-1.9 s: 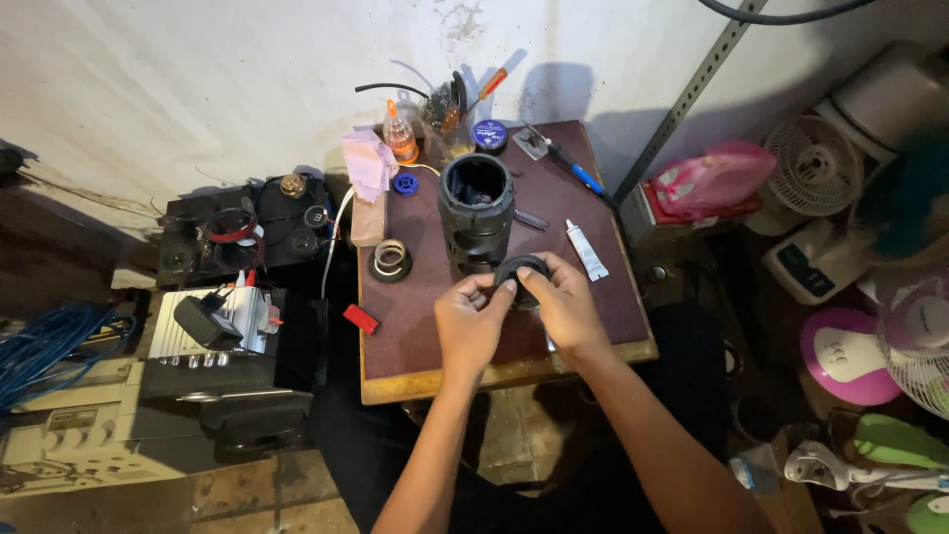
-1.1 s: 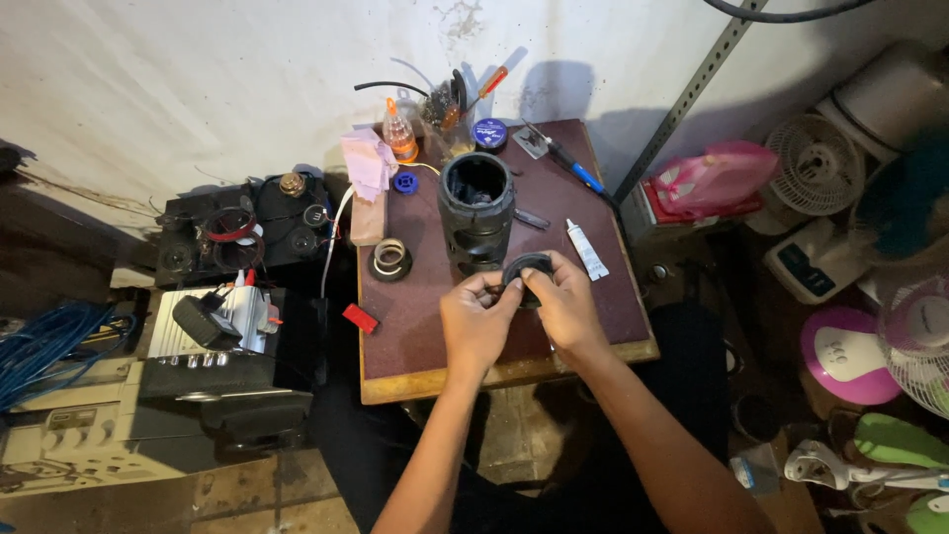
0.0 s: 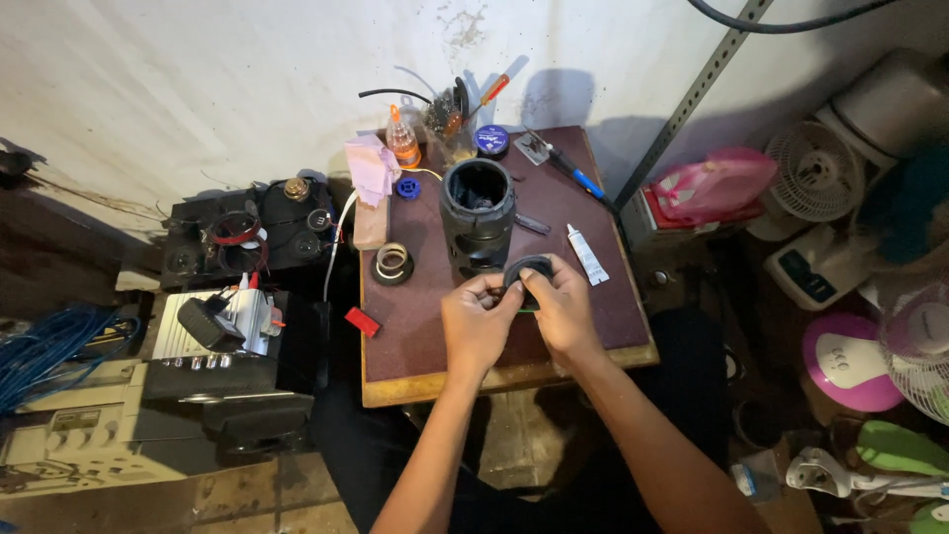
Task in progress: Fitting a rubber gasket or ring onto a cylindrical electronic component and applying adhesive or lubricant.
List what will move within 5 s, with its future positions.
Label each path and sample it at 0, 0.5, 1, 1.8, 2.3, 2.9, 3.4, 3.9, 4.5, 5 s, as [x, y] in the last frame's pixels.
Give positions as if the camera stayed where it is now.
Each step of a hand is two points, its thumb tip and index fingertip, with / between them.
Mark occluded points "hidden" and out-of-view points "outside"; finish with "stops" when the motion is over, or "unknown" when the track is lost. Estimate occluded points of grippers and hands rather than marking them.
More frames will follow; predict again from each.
round black rubber diaphragm disc: [528, 279] [527, 281] [511, 284] [503, 294] [511, 298] [511, 297] [512, 295] stops
right hand: [524, 270]/[519, 272] [527, 275]/[522, 275] [530, 282]/[537, 245] [526, 292]/[523, 285] [532, 291]/[527, 285] [531, 292]/[524, 286] [530, 291]/[524, 286] [529, 291]/[524, 283] [532, 289]/[529, 280] [524, 281]/[525, 275]

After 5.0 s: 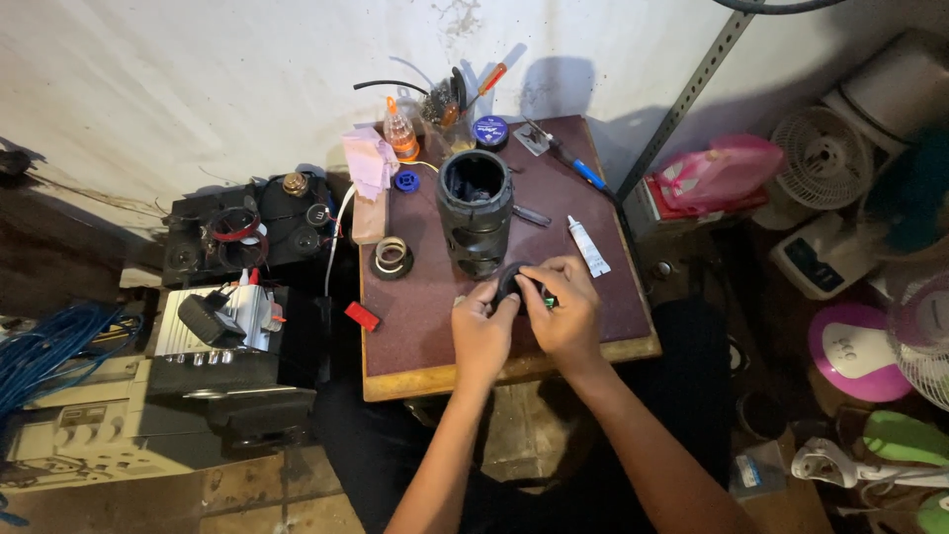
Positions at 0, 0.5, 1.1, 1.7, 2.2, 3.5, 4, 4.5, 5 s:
round black rubber diaphragm disc: [515, 283] [512, 292] [513, 293] [508, 293] [515, 291] [525, 285] [525, 284] [527, 287] [536, 271]
left hand: [519, 295]/[520, 273] [511, 310]/[521, 289] [514, 292]/[517, 276] [512, 288]/[516, 276] [512, 289]/[496, 275] [513, 295]/[512, 283] [507, 284]/[508, 277] [519, 287]/[511, 272] [527, 293]/[526, 289]
right hand: [522, 273]/[522, 267] [527, 283]/[528, 283] [534, 288]/[533, 291] [534, 287]/[531, 295] [565, 282]/[560, 272] [543, 280]/[542, 270] [551, 269]/[539, 274] [541, 285]/[542, 274] [551, 285]/[545, 298]

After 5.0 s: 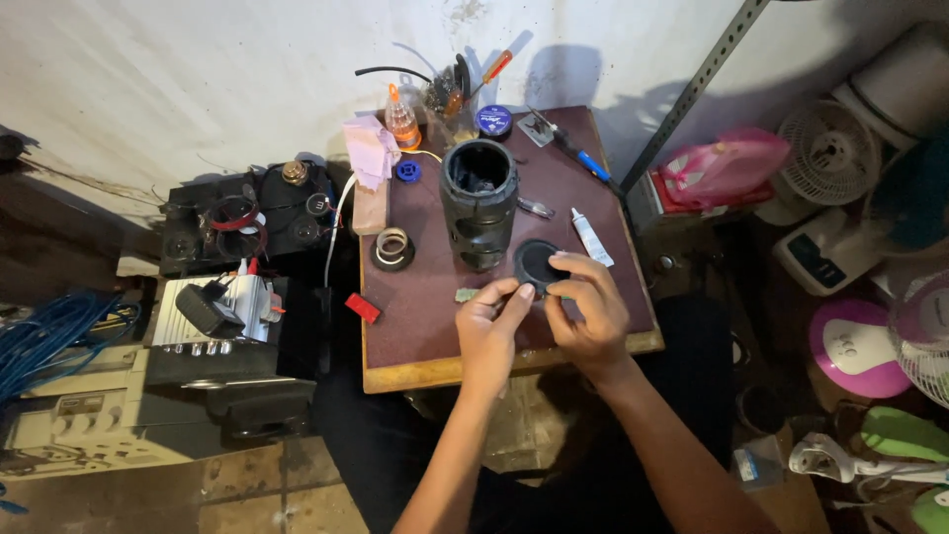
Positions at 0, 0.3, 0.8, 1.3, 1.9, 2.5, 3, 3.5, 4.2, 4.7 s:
round black rubber diaphragm disc: [540, 266] [538, 268] [539, 266] [534, 281] [538, 287] [479, 167] [463, 168] stops
left hand: [531, 287]/[529, 283] [534, 288]/[540, 288] [534, 287]/[537, 287] [535, 285]/[511, 261] [521, 295]/[513, 282] [444, 287]/[451, 291] [454, 293]/[456, 295] stops
right hand: [555, 280]/[549, 293] [555, 277]/[550, 292] [557, 278]/[553, 296] [549, 271]/[554, 263] [551, 274]/[556, 264] [506, 192]/[511, 189] [489, 194]/[489, 189] [481, 209]/[477, 172] [463, 224]/[464, 175] [463, 225]/[467, 174]

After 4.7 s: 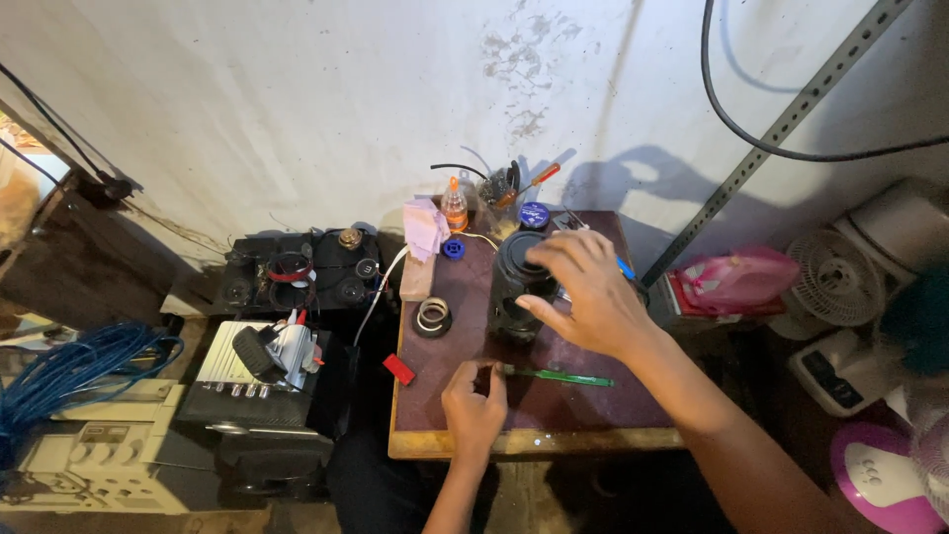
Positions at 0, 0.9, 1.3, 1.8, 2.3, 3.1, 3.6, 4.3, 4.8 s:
round black rubber diaphragm disc: [525, 255] [527, 256] [528, 256] [530, 255] [527, 256] [528, 233] [529, 250] stops
left hand: [496, 368]/[496, 367] [540, 272]/[522, 225] [531, 270]/[518, 227] [517, 241]/[525, 228] [543, 288]/[524, 222] [529, 272]/[512, 219] [502, 263]/[513, 229] [531, 279]/[522, 226] [532, 278]/[523, 226]
right hand: [520, 301]/[528, 258] [536, 295]/[534, 260] [554, 280]/[551, 237] [548, 268]/[547, 241] [520, 256]/[542, 243] [545, 245]/[539, 233] [552, 262]/[540, 256] [537, 292]/[538, 253] [529, 298]/[529, 263]

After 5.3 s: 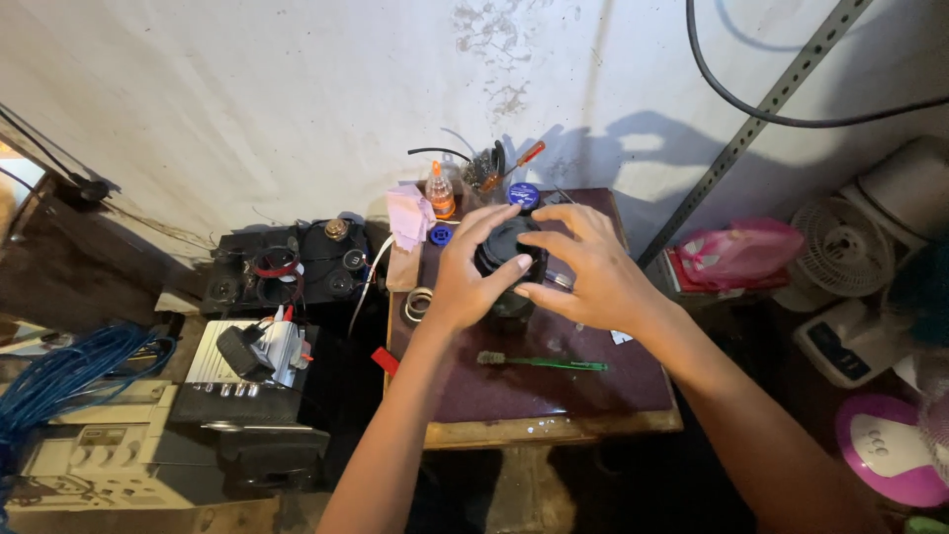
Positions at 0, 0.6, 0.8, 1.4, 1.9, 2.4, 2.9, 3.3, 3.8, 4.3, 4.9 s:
round black rubber diaphragm disc: [507, 242] [510, 242] [511, 243] [513, 242] [513, 245] [512, 243] [511, 243] [524, 223] [556, 299] [562, 353] [554, 329]
left hand: [530, 261]/[519, 208] [530, 263]/[518, 208] [499, 243]/[501, 212] [493, 242]/[494, 216] [494, 242]/[494, 216] [495, 245]/[496, 216] [496, 246]/[494, 217] [488, 240]/[482, 214] [528, 304]/[528, 294] [526, 342]/[538, 343] [484, 363]/[483, 357]
right hand: [523, 286]/[519, 238] [525, 282]/[520, 237] [546, 242]/[540, 228] [544, 244]/[534, 251] [530, 235]/[535, 224] [533, 215]/[543, 233] [536, 219]/[528, 206] [547, 204]/[535, 188] [586, 287]/[574, 260] [579, 339]/[573, 335] [567, 314]/[568, 300]

